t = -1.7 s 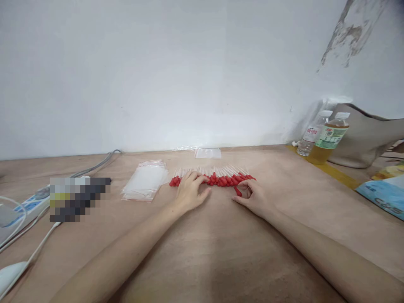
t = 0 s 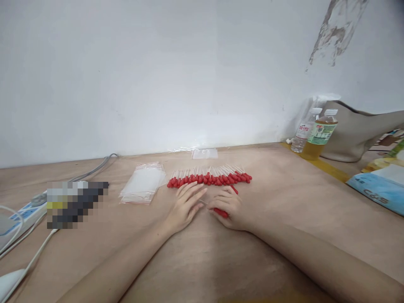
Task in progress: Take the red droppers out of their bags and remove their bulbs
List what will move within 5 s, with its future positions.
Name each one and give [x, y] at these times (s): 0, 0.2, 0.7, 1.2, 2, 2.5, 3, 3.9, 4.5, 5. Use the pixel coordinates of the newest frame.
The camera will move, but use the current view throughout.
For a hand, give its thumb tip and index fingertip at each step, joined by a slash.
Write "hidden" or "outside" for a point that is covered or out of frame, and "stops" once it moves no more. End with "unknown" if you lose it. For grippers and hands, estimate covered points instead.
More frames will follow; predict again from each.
red rubber bulb: [221, 212] [220, 211] [212, 208] [213, 208] [214, 209] [217, 213] [238, 176] [236, 187] stops
clear dropper tube: [207, 206] [207, 207] [206, 207] [206, 208] [206, 209] [207, 213] [191, 191] [193, 193] [193, 193] hidden
red rubber bulb: hidden hidden hidden hidden hidden hidden [249, 179] [247, 178] [245, 177] [226, 171]
left hand: [202, 204]/[208, 193] [202, 206]/[206, 205] [199, 208]/[202, 208] [199, 209]/[201, 210] [197, 210]/[200, 212] [198, 213]/[201, 214] [182, 198]/[187, 193] [196, 200]/[193, 196] [191, 197]/[190, 190] [192, 197]/[194, 187]
right hand: [213, 210]/[210, 210] [213, 210]/[209, 209] [213, 208]/[212, 207] [216, 206]/[213, 208] [216, 207]/[212, 208] [217, 216]/[213, 214] [236, 182]/[234, 180] [235, 185]/[237, 188] [236, 176]/[235, 176] [230, 172]/[229, 173]

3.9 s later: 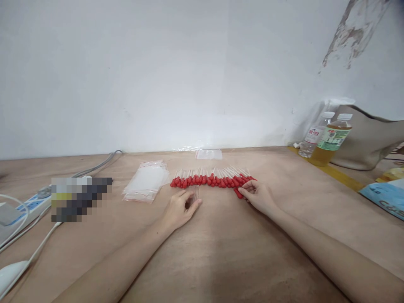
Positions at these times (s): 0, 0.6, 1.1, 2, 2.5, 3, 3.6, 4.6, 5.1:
red rubber bulb: [252, 181] [251, 180] [231, 173] [211, 207] [214, 209] [227, 204] [247, 180] [244, 189] [244, 189]
clear dropper tube: hidden hidden [220, 168] [207, 206] [207, 209] [197, 203] [190, 191] [198, 201] [204, 201]
left hand: [199, 201]/[196, 196] [195, 198]/[194, 190] [196, 198]/[198, 188] [204, 207]/[206, 207] [203, 208]/[204, 209] [193, 205]/[194, 206] [184, 197]/[189, 195] [192, 213]/[196, 197] [203, 213]/[203, 199]
right hand: [239, 188]/[242, 191] [242, 179]/[240, 178] [235, 175]/[234, 175] [212, 209]/[212, 209] [215, 210]/[213, 208] [226, 204]/[223, 203] [245, 186]/[247, 188] [255, 175]/[259, 173] [253, 176]/[253, 177]

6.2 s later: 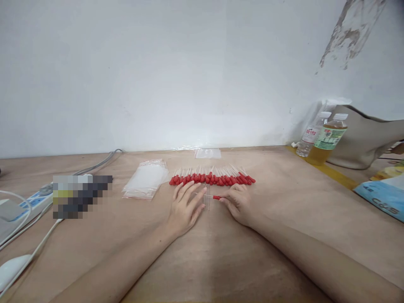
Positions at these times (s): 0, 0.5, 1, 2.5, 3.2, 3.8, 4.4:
red rubber bulb: [217, 198] [213, 204] [214, 209] hidden [242, 187] stops
clear dropper tube: [207, 195] [209, 202] [208, 210] [202, 198] [202, 198] [202, 198] hidden
red rubber bulb: hidden hidden hidden [251, 151] [249, 154] [248, 156] [209, 204]
left hand: [202, 204]/[207, 191] [204, 207]/[208, 204] [202, 210]/[205, 210] [200, 207]/[203, 200] [193, 205]/[203, 194] [195, 205]/[205, 196] [202, 210]/[207, 199]
right hand: [223, 198]/[219, 199] [211, 211]/[209, 202] [215, 211]/[213, 207] [229, 192]/[230, 193] [248, 157]/[244, 157] [246, 157]/[248, 158] [209, 208]/[203, 203]

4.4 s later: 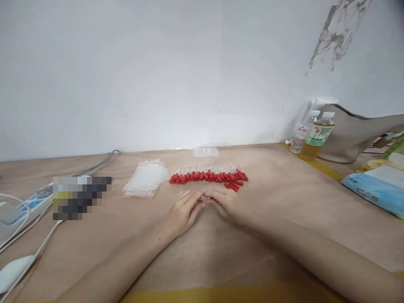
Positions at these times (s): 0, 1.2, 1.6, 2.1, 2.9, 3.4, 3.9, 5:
red rubber bulb: [209, 199] [212, 207] [225, 198] [239, 175] [240, 183] [240, 183] hidden hidden
clear dropper tube: [204, 198] [208, 207] [195, 198] [190, 186] [200, 195] [200, 195] hidden hidden
red rubber bulb: hidden [245, 177] [245, 177] [245, 177] [245, 177] [246, 177] [238, 168] [211, 202]
clear dropper tube: hidden hidden hidden hidden hidden hidden [231, 166] [207, 202]
left hand: [202, 205]/[206, 195] [206, 208]/[207, 209] [188, 200]/[191, 200] [186, 193]/[190, 192] [199, 208]/[198, 188] [200, 203]/[200, 188] [196, 198]/[196, 183] [205, 202]/[207, 203]
right hand: [209, 203]/[203, 199] [213, 209]/[213, 210] [227, 198]/[222, 196] [240, 180]/[240, 177] [247, 171]/[247, 172] [243, 175]/[247, 181] [240, 171]/[241, 171] [214, 203]/[213, 203]

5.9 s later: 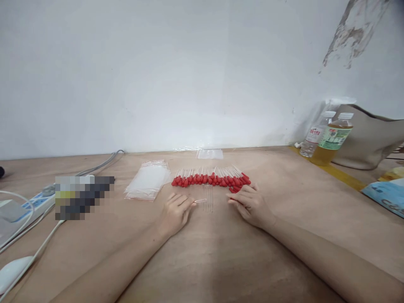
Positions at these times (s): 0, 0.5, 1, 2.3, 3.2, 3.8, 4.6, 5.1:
red rubber bulb: [230, 199] [250, 174] [246, 186] [246, 187] hidden hidden hidden hidden
clear dropper tube: [201, 201] [197, 189] [202, 197] [203, 199] hidden hidden hidden hidden
red rubber bulb: hidden hidden [246, 177] [246, 176] [215, 201] [217, 208] [215, 210] [234, 194]
clear dropper tube: hidden hidden hidden [239, 169] [206, 201] [211, 207] [209, 211] [198, 198]
left hand: [195, 204]/[198, 203] [189, 195]/[194, 195] [204, 205]/[205, 196] [200, 202]/[203, 201] [201, 201]/[207, 194] [206, 207]/[212, 202] [204, 212]/[204, 214] [190, 203]/[195, 201]
right hand: [230, 202]/[225, 199] [251, 178]/[254, 172] [251, 187]/[248, 187] [246, 178]/[251, 182] [222, 203]/[221, 202] [214, 209]/[212, 205] [217, 213]/[214, 210] [234, 197]/[228, 190]

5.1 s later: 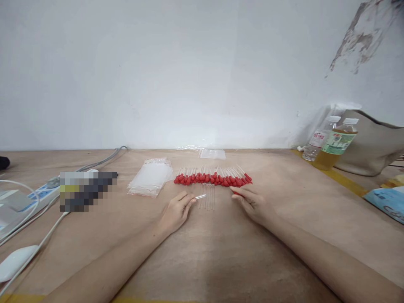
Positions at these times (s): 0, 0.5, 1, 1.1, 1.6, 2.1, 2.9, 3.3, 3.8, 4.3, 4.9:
red rubber bulb: [235, 194] [254, 177] [250, 186] [250, 187] [249, 187] [249, 187] hidden hidden hidden hidden hidden
clear dropper tube: [200, 197] [198, 188] [203, 199] [203, 199] [203, 199] [203, 199] hidden hidden hidden hidden hidden
dropper with red bulb: hidden hidden [246, 176] [246, 176] [246, 176] [243, 163] [252, 179] stops
dropper with red bulb: hidden hidden hidden hidden hidden [249, 181] [216, 204] [213, 208] stops
left hand: [192, 201]/[196, 199] [195, 196]/[198, 191] [201, 203]/[202, 197] [200, 202]/[203, 198] [199, 204]/[204, 194] [198, 203]/[204, 194] [205, 204]/[207, 202] [206, 208]/[205, 209] stops
right hand: [236, 197]/[230, 190] [255, 181]/[257, 176] [253, 186]/[250, 186] [253, 186]/[249, 186] [252, 175]/[254, 180] [245, 167]/[248, 173] [215, 211]/[212, 201] [217, 209]/[215, 207] [219, 209]/[215, 207] [218, 213]/[218, 211] [219, 212]/[218, 212]

